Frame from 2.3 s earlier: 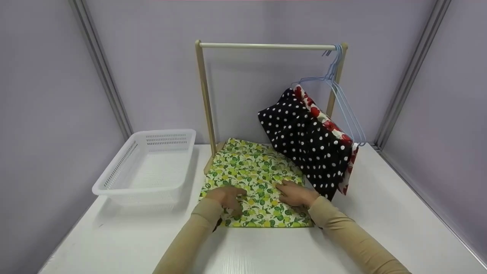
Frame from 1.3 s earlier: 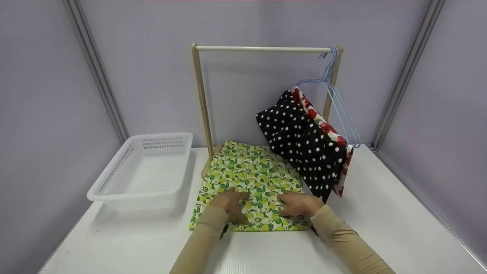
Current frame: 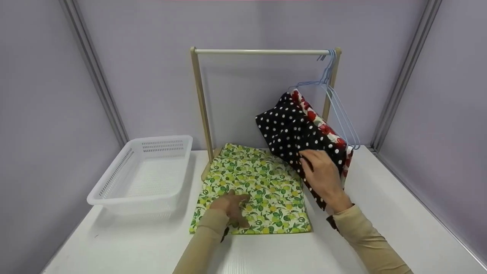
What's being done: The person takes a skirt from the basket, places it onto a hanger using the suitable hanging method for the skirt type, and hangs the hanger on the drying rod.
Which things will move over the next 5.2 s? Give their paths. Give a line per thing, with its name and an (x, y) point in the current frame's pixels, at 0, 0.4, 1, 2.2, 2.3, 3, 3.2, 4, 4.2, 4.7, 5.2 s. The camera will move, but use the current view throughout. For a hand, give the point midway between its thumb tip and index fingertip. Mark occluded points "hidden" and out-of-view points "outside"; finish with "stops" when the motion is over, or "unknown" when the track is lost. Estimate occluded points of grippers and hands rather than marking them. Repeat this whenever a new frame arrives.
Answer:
light blue wire hanger: hidden hidden (337, 101) (337, 100) (339, 103) (350, 124) (354, 129) (377, 132) (372, 133) (359, 133) (331, 132)
right hand: (299, 157) (316, 141) (345, 114) (348, 114) (350, 119) (358, 131) (365, 129) (400, 134) (397, 134) (384, 134) (348, 130)

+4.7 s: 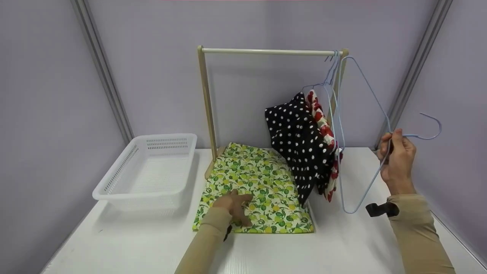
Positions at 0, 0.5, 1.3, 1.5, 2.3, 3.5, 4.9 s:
green and yellow lemon-print skirt: (255, 188) (255, 188) (255, 188) (255, 188) (255, 188) (255, 188) (244, 175)
light blue wire hanger: (364, 135) (337, 134) (303, 132) (305, 137) (308, 145) (310, 161) (313, 168)
left hand: (251, 210) (251, 209) (251, 210) (251, 210) (250, 210) (260, 213) (232, 178)
right hand: (389, 136) (353, 132) (302, 125) (305, 128) (305, 136) (307, 153) (309, 156)

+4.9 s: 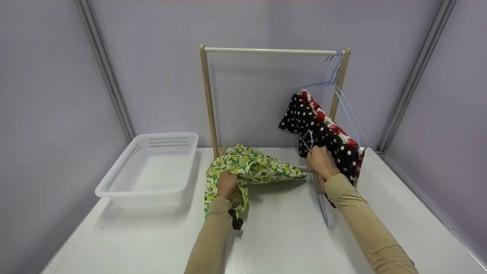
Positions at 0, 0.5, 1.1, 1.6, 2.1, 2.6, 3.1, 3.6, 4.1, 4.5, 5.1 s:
green and yellow lemon-print skirt: (245, 172) (248, 174) (251, 176) (256, 178) (254, 182) (254, 184) (256, 185) (255, 188) (254, 187) (258, 191) (261, 191)
light blue wire hanger: (314, 167) (307, 170) (295, 171) (297, 172) (295, 172) (293, 173) (293, 174) (280, 175) (277, 175) (276, 177) (270, 177)
right hand: (309, 155) (304, 159) (294, 160) (294, 160) (294, 158) (292, 157) (291, 158) (289, 180) (284, 197) (283, 199) (279, 196)

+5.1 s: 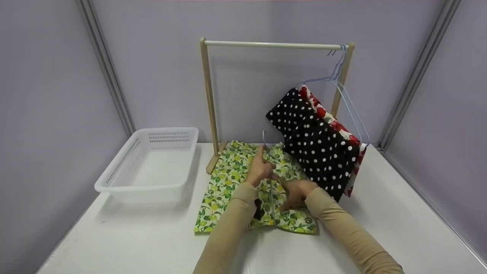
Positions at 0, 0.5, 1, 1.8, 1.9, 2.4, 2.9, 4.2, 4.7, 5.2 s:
green and yellow lemon-print skirt: (259, 187) (259, 187) (260, 187) (260, 187) (260, 187) (262, 180) (261, 177) (273, 149) (279, 139) (295, 131)
light blue wire hanger: (268, 174) (260, 173) (257, 172) (260, 171) (262, 170) (258, 153) (262, 143) (290, 115) (301, 107) (319, 98)
left hand: (270, 156) (260, 156) (259, 157) (264, 156) (265, 156) (261, 140) (263, 129) (282, 187) (283, 197) (293, 199)
right hand: (277, 194) (276, 194) (277, 193) (276, 194) (274, 195) (261, 188) (262, 182) (288, 145) (299, 138) (315, 131)

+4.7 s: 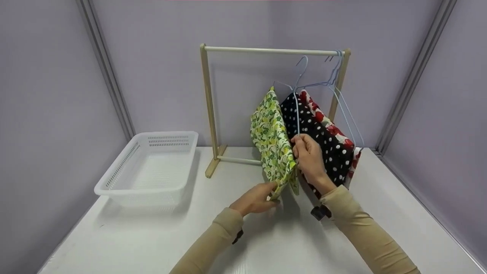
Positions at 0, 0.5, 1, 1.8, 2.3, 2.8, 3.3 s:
green and yellow lemon-print skirt: (275, 142) (290, 134) (293, 134) (297, 132) (293, 139) (294, 142) hidden
light blue wire hanger: (295, 110) (312, 102) (319, 101) (324, 97) (322, 105) (318, 105) hidden
left hand: (278, 198) (288, 200) (289, 196) (293, 193) (289, 193) (290, 195) unknown
right hand: (293, 140) (308, 134) (314, 130) (320, 121) (319, 123) (320, 118) unknown

